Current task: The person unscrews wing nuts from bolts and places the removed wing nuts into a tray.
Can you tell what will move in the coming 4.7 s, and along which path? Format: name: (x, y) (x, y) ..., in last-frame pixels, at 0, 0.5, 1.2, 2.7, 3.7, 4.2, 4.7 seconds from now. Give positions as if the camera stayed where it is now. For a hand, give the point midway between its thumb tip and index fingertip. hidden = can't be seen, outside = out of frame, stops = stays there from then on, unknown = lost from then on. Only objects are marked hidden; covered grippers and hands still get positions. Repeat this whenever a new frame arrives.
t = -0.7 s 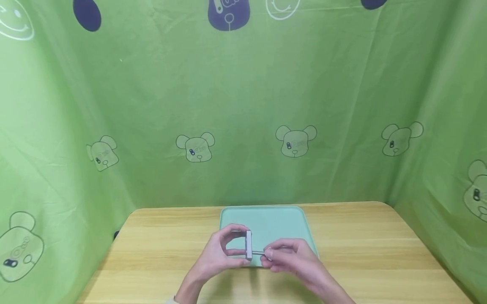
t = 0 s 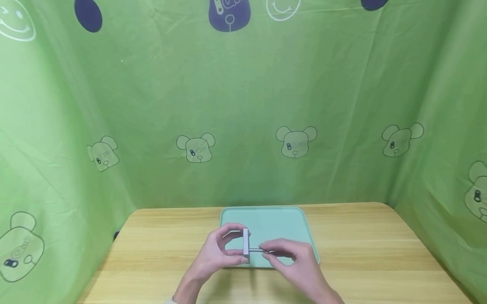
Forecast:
grey square plate with bolt: (247, 243) (246, 243) (243, 243) (258, 262) (266, 285) (263, 286) (262, 287)
small metal wing nut: (267, 252) (265, 251) (265, 246) (280, 240) (283, 245) (282, 243) (278, 240)
left hand: (259, 243) (258, 242) (255, 238) (267, 261) (276, 282) (271, 283) (268, 287)
right hand: (274, 251) (274, 254) (277, 246) (290, 239) (294, 242) (292, 241) (288, 238)

